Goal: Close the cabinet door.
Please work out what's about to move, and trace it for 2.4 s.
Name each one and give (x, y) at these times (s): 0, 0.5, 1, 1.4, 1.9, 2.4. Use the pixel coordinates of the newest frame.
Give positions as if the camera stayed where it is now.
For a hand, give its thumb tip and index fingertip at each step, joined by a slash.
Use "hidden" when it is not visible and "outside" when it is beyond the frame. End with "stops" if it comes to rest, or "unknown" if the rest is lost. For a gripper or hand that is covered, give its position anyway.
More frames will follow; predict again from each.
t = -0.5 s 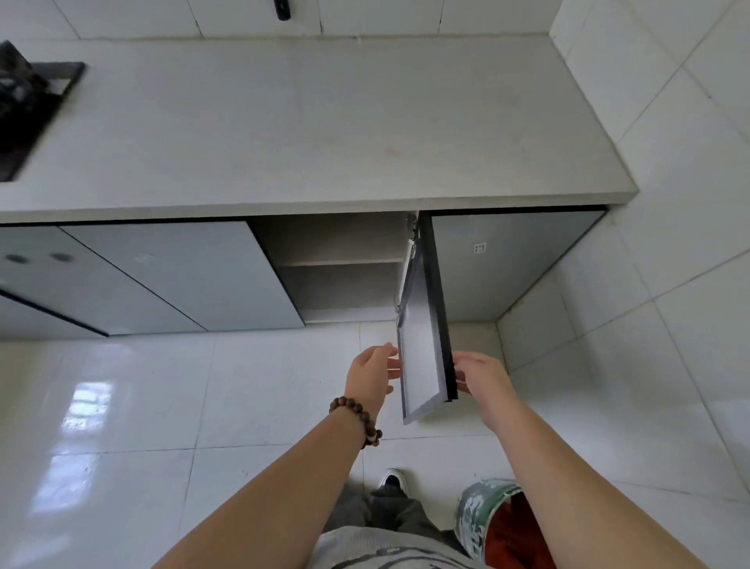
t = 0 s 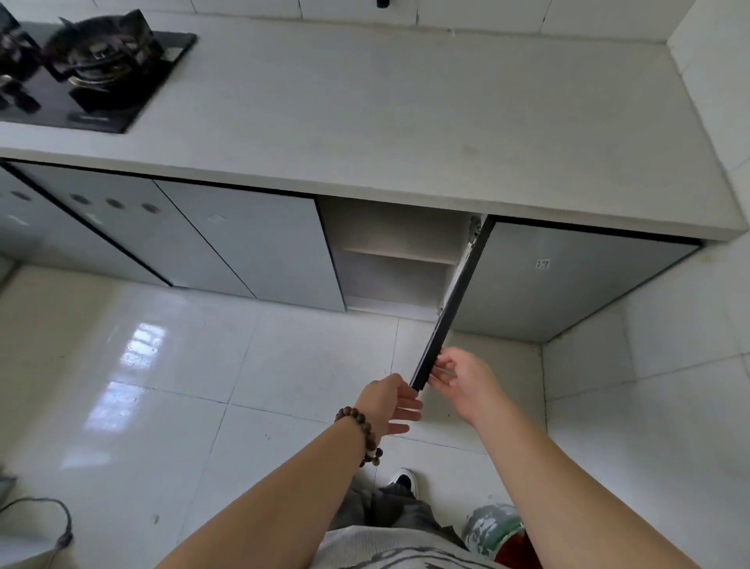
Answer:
gray cabinet door with black trim: (451, 305) (411, 274) (379, 238) (377, 222) (378, 211) (377, 209)
left hand: (404, 390)/(420, 401) (338, 342)/(356, 332) (297, 265)/(314, 255) (294, 229)/(305, 228) (298, 202)/(308, 205) (298, 200)/(306, 201)
right hand: (439, 362)/(431, 355) (372, 317)/(368, 313) (337, 254)/(329, 250) (330, 223)/(323, 218) (332, 206)/(335, 200) (333, 203)/(332, 199)

